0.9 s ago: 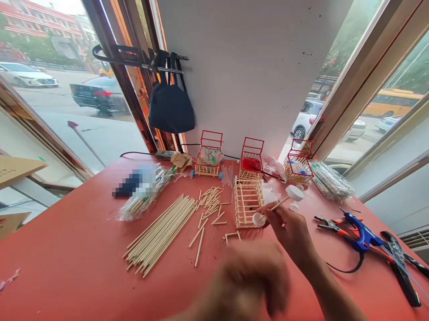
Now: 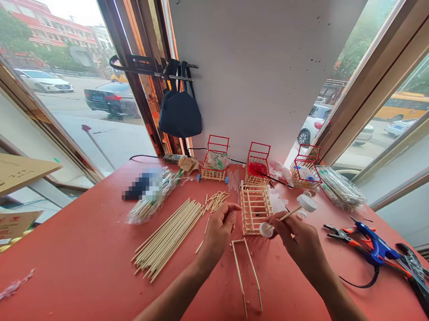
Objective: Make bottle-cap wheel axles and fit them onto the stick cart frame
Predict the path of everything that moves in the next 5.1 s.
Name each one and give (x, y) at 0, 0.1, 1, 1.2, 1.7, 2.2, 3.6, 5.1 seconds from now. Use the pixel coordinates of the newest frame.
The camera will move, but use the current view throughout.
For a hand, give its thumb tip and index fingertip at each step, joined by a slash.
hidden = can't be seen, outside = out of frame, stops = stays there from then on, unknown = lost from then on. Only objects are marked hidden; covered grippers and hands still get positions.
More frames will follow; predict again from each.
wooden stick axle with two white bottle-cap wheels: (287, 217) (286, 216) (276, 222) (276, 222) (274, 224) stops
left hand: (240, 210)/(242, 212) (240, 215)/(245, 213) (260, 233)/(258, 227) (258, 232)/(256, 228) (259, 234)/(257, 228) (260, 234)/(259, 229) (260, 238)/(262, 232) (262, 239)/(260, 229)
right hand: (274, 218)/(270, 228) (275, 218)/(270, 226) (266, 222)/(261, 228) (266, 223)/(264, 233) (264, 224)/(263, 234) (264, 224)/(260, 230) (263, 227)/(259, 237) (263, 225)/(261, 233)

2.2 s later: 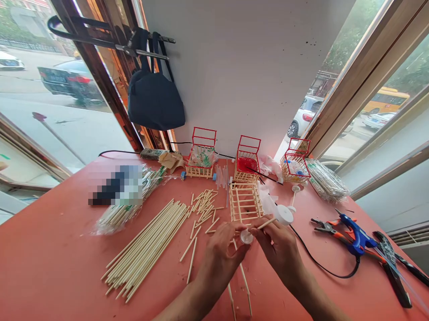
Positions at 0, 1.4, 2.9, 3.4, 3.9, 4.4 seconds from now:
left hand: (249, 238)/(249, 231) (250, 241)/(252, 234) (252, 242)/(250, 231) (249, 245)/(251, 231) (250, 246)/(249, 221) (251, 243)/(252, 234)

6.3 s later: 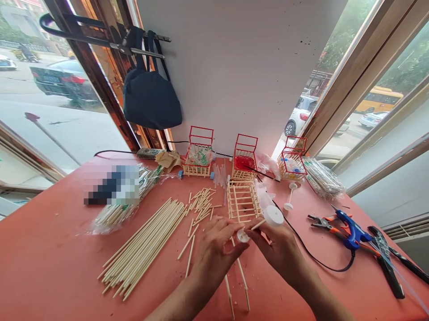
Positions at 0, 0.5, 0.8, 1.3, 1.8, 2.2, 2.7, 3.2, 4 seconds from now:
wooden stick axle with two white bottle-cap wheels: (257, 225) (257, 225) (257, 224) (255, 225) (255, 227) (255, 226) (254, 227) (256, 225) (271, 213)
left hand: (248, 238)/(249, 228) (249, 243)/(248, 227) (250, 246)/(250, 226) (249, 242)/(249, 232) (250, 241)/(250, 232) (252, 242)/(248, 229) (251, 240)/(249, 232) (255, 244)/(250, 225) (221, 224)/(234, 214)
right hand: (250, 228)/(248, 236) (249, 227)/(249, 237) (250, 228)/(249, 236) (246, 228)/(247, 238) (247, 230)/(250, 240) (248, 230)/(251, 240) (247, 231)/(249, 240) (250, 229)/(253, 240) (261, 217)/(260, 225)

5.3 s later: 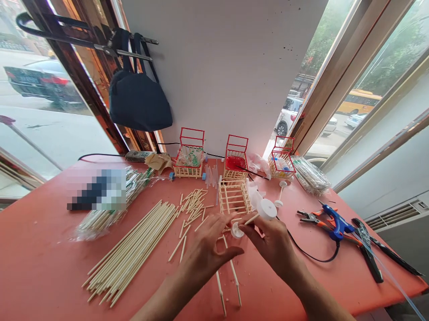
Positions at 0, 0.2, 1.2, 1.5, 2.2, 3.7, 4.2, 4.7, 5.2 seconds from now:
left hand: (243, 245)/(238, 214) (243, 244)/(240, 219) (242, 240)/(239, 229) (241, 240)/(239, 230) (242, 239)/(238, 232) (238, 240)/(239, 229) (239, 241)/(240, 223) stops
right hand: (241, 224)/(241, 231) (238, 228)/(239, 235) (236, 229)/(239, 238) (235, 231)/(237, 237) (235, 229)/(238, 238) (236, 228)/(237, 234) stops

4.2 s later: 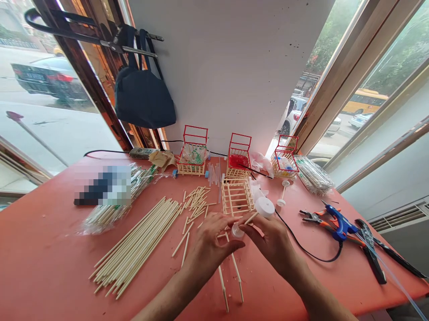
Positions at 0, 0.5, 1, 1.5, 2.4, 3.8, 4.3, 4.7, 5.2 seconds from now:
wooden stick axle with two white bottle-cap wheels: (251, 218) (251, 216) (250, 218) (256, 210) (258, 208) (283, 192) (269, 199) (266, 200) (264, 201)
right hand: (241, 224)/(241, 228) (241, 221)/(242, 227) (240, 223)/(240, 230) (243, 217)/(243, 224) (245, 215)/(245, 224) (271, 199)/(267, 204) (260, 201)/(257, 210) (255, 206)/(252, 214) (258, 202)/(252, 211)

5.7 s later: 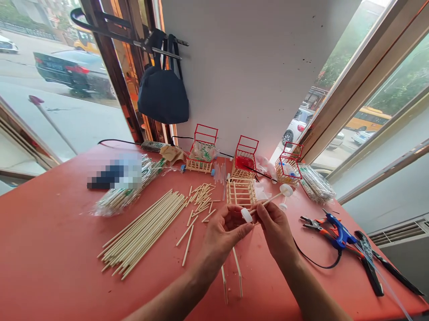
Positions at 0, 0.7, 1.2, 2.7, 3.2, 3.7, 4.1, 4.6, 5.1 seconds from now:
wooden stick axle with two white bottle-cap wheels: (266, 202) (267, 203) (272, 200) (262, 229) (253, 227) (247, 221) (251, 226) (244, 232) (243, 231)
left hand: (257, 222)/(244, 212) (255, 221)/(245, 215) (257, 224)/(245, 208) (249, 214)/(250, 218) (259, 228)/(252, 228) (256, 225)/(246, 226) (254, 223)/(246, 215) (250, 220)/(244, 205) (250, 223)/(244, 205)
right hand: (258, 203)/(253, 211) (258, 204)/(254, 211) (265, 200)/(259, 208) (256, 216)/(247, 205) (254, 218)/(243, 205) (258, 211)/(255, 213) (249, 213)/(245, 217) (241, 218)/(237, 223) (240, 219)/(236, 222)

